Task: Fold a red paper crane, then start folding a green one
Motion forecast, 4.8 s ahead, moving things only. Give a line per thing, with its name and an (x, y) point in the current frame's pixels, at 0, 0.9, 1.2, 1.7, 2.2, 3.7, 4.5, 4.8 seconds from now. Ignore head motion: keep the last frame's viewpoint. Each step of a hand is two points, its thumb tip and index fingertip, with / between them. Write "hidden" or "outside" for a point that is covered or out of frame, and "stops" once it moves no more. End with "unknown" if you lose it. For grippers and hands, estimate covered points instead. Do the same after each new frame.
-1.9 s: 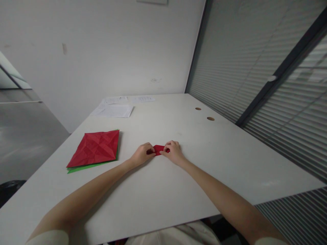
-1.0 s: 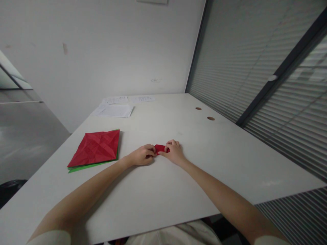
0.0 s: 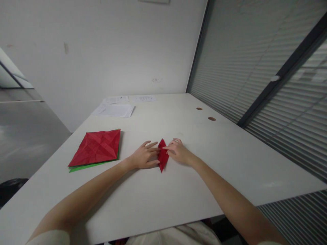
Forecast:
red origami paper crane: (163, 155) (159, 155) (160, 153) (160, 153) (161, 153) (158, 152) (162, 141) (160, 144)
left hand: (159, 163)/(162, 156) (156, 155)/(159, 155) (158, 158)/(158, 157) (157, 155)/(156, 156) (156, 156)/(160, 157) (149, 141)/(152, 142) (160, 147)/(157, 145) (161, 148)/(157, 146)
right hand: (167, 152)/(161, 151) (162, 159)/(159, 159) (162, 155)/(162, 157) (162, 153)/(164, 155) (163, 153)/(165, 155) (163, 155)/(162, 156) (167, 143)/(165, 143) (162, 147)/(162, 146)

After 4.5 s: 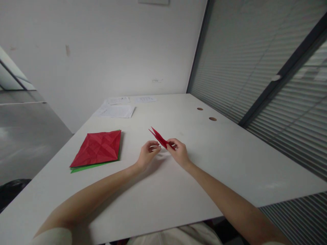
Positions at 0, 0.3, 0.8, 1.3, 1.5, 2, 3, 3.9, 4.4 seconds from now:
red origami paper crane: (162, 142) (161, 145) (161, 148) (160, 147) (158, 147) (160, 147) (161, 147) stops
right hand: (167, 144)/(166, 143) (163, 148)/(163, 147) (161, 150)/(162, 149) (161, 151)/(162, 152) (162, 152)/(163, 154) (162, 152)/(162, 152) (162, 151)/(163, 152) (162, 148)/(161, 148) (162, 147)/(166, 146)

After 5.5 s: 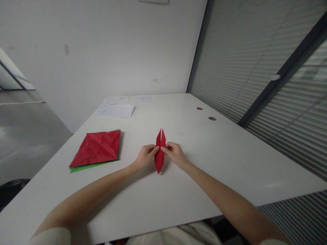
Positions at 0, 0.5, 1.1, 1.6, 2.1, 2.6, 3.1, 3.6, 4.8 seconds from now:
right hand: (161, 147)/(165, 151) (161, 148)/(165, 155) (162, 148)/(166, 156) (161, 153)/(163, 158) (161, 152)/(161, 157) (162, 153)/(161, 158) (161, 153)/(163, 158) (162, 151)/(167, 157) (161, 150)/(162, 152)

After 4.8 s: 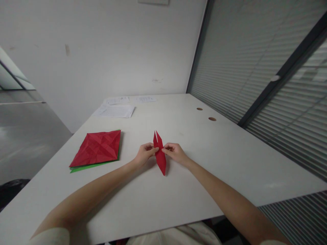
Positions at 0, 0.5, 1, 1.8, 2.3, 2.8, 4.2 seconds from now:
red origami paper crane: (160, 152) (161, 150) (161, 150) (160, 149) (160, 151) (161, 151) (163, 146)
left hand: (159, 149)/(157, 149) (159, 149)/(159, 145) (158, 148)/(160, 143) (158, 151)/(159, 145) (159, 150)/(159, 150) (160, 149)/(155, 137) (161, 150)/(163, 145)

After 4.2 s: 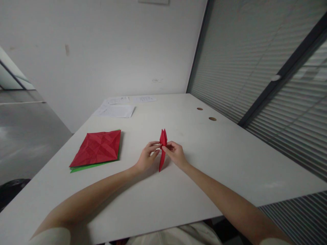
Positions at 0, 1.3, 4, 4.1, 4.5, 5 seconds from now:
left hand: (161, 150)/(163, 146) (157, 145)/(154, 143) (159, 147)/(159, 145) (159, 147)/(159, 145) (160, 147)/(158, 146) (163, 147)/(159, 148)
right hand: (162, 147)/(163, 148) (165, 148)/(158, 143) unknown

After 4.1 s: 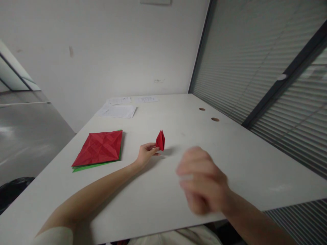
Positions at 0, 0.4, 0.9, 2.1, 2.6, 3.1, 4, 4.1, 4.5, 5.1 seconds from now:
red origami paper crane: (161, 142) (162, 141) (162, 141) (164, 139) (165, 141) (164, 143) (161, 146) (161, 146) (160, 148) (159, 149)
left hand: (161, 148)/(161, 145) (161, 147)/(160, 147) (165, 148)/(161, 149) (165, 149)/(162, 148) (165, 150)/(164, 149) (164, 150)/(163, 138) (161, 143)/(161, 139) (160, 143)/(161, 140) (159, 141)/(158, 140) (159, 140)/(158, 137)
right hand: (180, 175)/(179, 174) (161, 149)/(163, 142) (166, 143)/(169, 141) (166, 146)/(165, 146) (166, 146)/(165, 146) (162, 150)/(164, 149) (162, 153)/(163, 151) (162, 153)/(163, 151) (161, 155)/(163, 153) (161, 155)/(162, 155)

